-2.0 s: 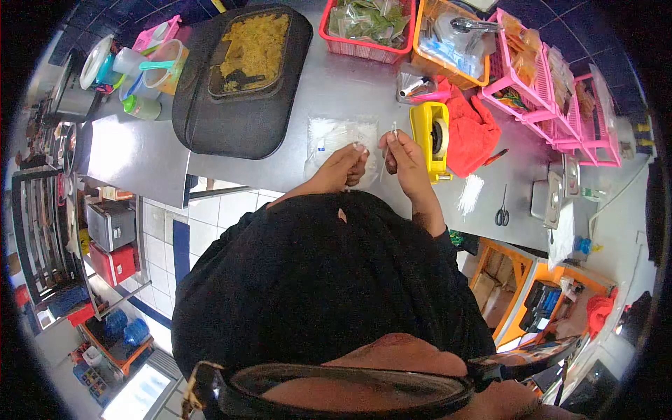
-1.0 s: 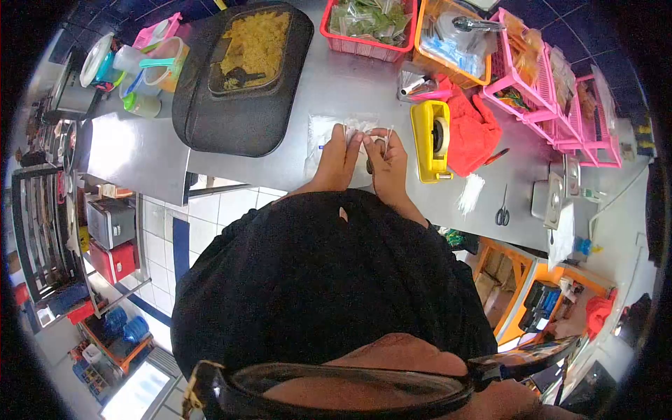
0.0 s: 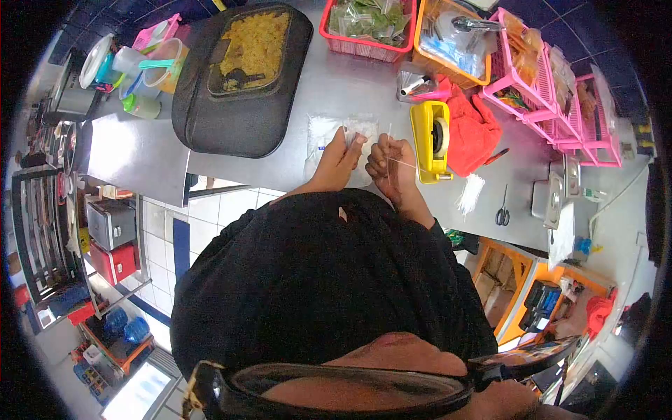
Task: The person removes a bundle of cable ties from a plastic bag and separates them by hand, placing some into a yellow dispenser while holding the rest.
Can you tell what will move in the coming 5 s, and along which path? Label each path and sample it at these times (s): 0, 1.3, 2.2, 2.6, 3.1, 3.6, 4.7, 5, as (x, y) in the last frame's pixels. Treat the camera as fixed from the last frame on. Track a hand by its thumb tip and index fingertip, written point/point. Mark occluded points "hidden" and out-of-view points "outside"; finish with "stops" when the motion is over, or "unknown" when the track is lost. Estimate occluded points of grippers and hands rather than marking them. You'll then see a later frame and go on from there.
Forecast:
bunch of white cable ties: (396, 157) (377, 165) (410, 144) (411, 141) (416, 137) (394, 142) (420, 132) (392, 141)
bunch of white cable ties: (350, 139) (343, 138) (351, 141) (352, 140) (352, 141) (363, 147) stops
left hand: (361, 140)/(361, 141) (353, 138)/(356, 141) (363, 143)/(363, 146) (362, 143)/(367, 147) (360, 142)/(370, 152) (367, 151)/(372, 167) stops
right hand: (392, 138)/(389, 152) (384, 147)/(377, 174) (384, 138)/(381, 140) (402, 131)/(393, 136) (409, 131)/(399, 141) (371, 143)/(367, 141) (410, 130)/(402, 136) (375, 146)/(373, 147)

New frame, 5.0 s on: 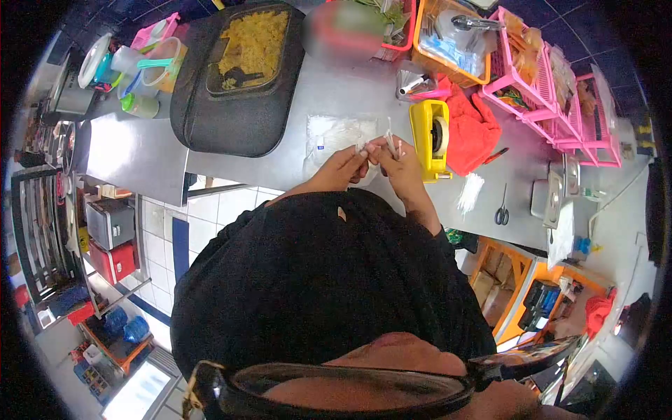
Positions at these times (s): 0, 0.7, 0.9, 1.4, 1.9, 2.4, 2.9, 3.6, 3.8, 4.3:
bunch of white cable ties: (391, 141) (412, 136) (400, 140) (396, 139) (403, 139) (407, 135) (395, 144) (430, 162) (438, 168) (432, 176)
bunch of white cable ties: (360, 145) (362, 148) (362, 149) (362, 153) (361, 150) (358, 150) (359, 147) (385, 156) (395, 155) (390, 161)
left hand: (364, 151)/(371, 163) (369, 153)/(373, 166) (368, 153)/(373, 166) (365, 154)/(370, 170) (365, 155)/(370, 169) (363, 151)/(378, 163) (364, 150)/(366, 165) (389, 153)/(390, 165) (397, 155)/(396, 167) (392, 158)/(389, 172)
right hand: (373, 145)/(371, 146) (390, 136)/(386, 137) (386, 139)/(379, 143) (381, 141)/(383, 151) (382, 141)/(379, 142) (395, 136)/(394, 147) (368, 152)/(367, 149) (409, 159)/(403, 157) (418, 163)/(411, 162) (420, 167)/(412, 162)

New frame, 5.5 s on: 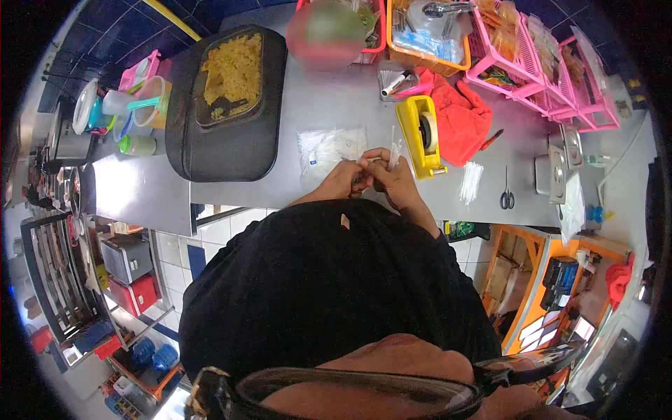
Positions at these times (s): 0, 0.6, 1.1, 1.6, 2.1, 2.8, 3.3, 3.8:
bunch of white cable ties: (395, 152) (406, 150) (419, 148) (393, 153) (422, 141) (505, 171) (480, 180) hidden
left hand: (363, 162)/(366, 184) (365, 165)/(369, 187) (363, 165)/(367, 187) (364, 165)/(365, 188) (366, 170)/(362, 188) (354, 162)/(349, 151) (348, 160)/(338, 146) (346, 160)/(336, 147)
right hand: (364, 163)/(365, 161) (371, 157)/(369, 157) (395, 143)/(389, 146) (376, 157)/(370, 156) (406, 140)/(400, 151) (497, 166)/(492, 180) (480, 184)/(486, 185) (481, 175)/(489, 169)

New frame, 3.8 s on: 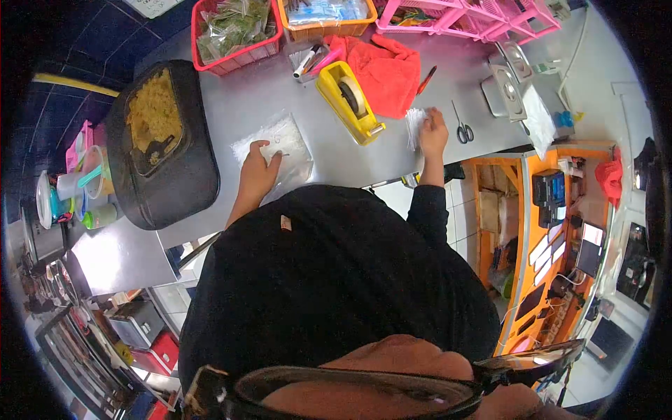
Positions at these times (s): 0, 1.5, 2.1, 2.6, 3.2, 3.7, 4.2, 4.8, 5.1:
clear plastic bag of white cable ties: (273, 153) (267, 157) (273, 145) (266, 153) (258, 152) stops
bunch of white cable ties: hidden hidden hidden hidden (280, 128) (285, 114) (266, 167) stops
left hand: (278, 155)/(265, 146) (221, 161)/(225, 159) (269, 165)/(246, 145) (254, 169)/(242, 162) (248, 160)/(244, 158) (271, 146)/(276, 141) (269, 140)/(287, 140) (276, 152)/(281, 158) (265, 146)/(275, 157)
right hand: (425, 118)/(432, 109) (273, 153)/(269, 139) (272, 142)/(269, 133) (285, 135)/(281, 127) (282, 128)/(282, 125) (292, 95)/(295, 99) (281, 171)/(263, 169) (288, 118)/(282, 120) (275, 169)/(269, 161)

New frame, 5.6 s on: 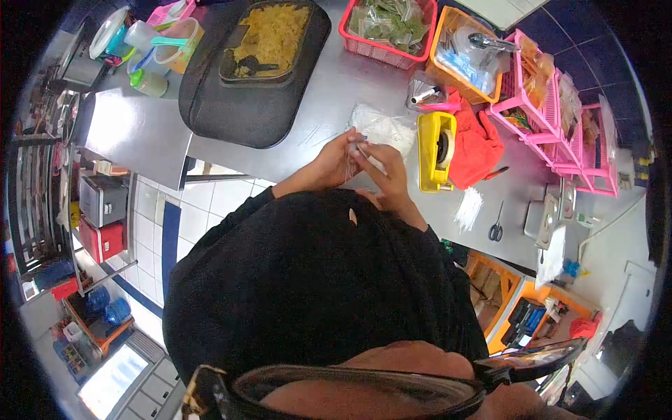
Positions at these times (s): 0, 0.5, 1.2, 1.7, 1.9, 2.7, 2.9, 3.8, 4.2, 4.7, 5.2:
bunch of white cable ties: (351, 159) (361, 161) (364, 146) (365, 142) (364, 142) (359, 138) (362, 139) (365, 139) (362, 141) (367, 145) (363, 148)
bunch of white cable ties: hidden hidden hidden hidden hidden hidden (395, 144) (398, 145) (409, 146) (396, 145) (419, 137)
left hand: (354, 127)/(356, 140) (371, 146)/(366, 161) (370, 148)/(369, 165) (370, 148)/(368, 162) (368, 146)/(368, 162) (365, 142)/(372, 158) (366, 146)/(365, 162) (370, 144)/(371, 161) (369, 144)/(377, 159) (371, 149)/(378, 169) (372, 150)/(381, 171)
right hand: (356, 189)/(359, 152) (382, 130)/(361, 134) (374, 144)/(366, 146) (378, 144)/(375, 140) (378, 144)/(375, 140) (402, 138)/(396, 132) (375, 145)/(374, 143) (379, 142)/(380, 137) (398, 139)/(391, 139) (383, 143)/(377, 142) (414, 133)/(407, 144)

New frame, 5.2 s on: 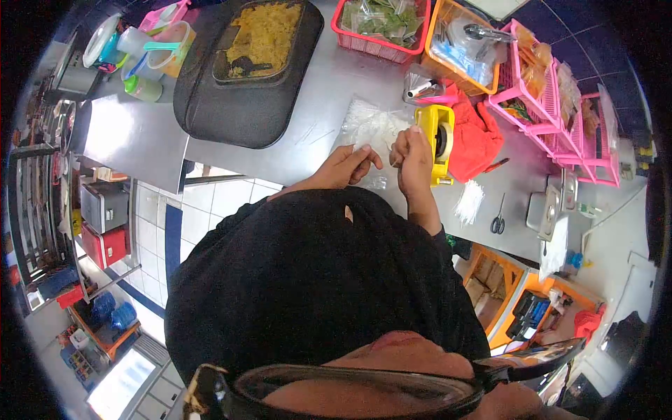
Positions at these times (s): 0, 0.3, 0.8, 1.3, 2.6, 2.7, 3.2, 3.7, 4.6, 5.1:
bunch of white cable ties: (416, 131) (399, 144) (402, 144) (418, 129) (364, 179) (361, 178) (399, 143) (419, 136) (404, 141) (421, 124)
left hand: (369, 146)/(378, 168) (369, 147)/(377, 170) (367, 147)/(377, 168) (366, 147)/(378, 170) (361, 135)/(365, 154) (357, 132)/(360, 150) (368, 149)/(369, 166) (369, 148)/(373, 168) (370, 151)/(376, 173) (371, 155)/(374, 178)
right hand: (411, 128)/(404, 139) (376, 139)/(374, 141) (376, 139)/(376, 139) (403, 132)/(400, 145) (367, 170)/(360, 160) (362, 173)/(357, 162) (376, 139)/(372, 139) (408, 130)/(401, 134) (386, 135)/(381, 135) (413, 128)/(401, 138)

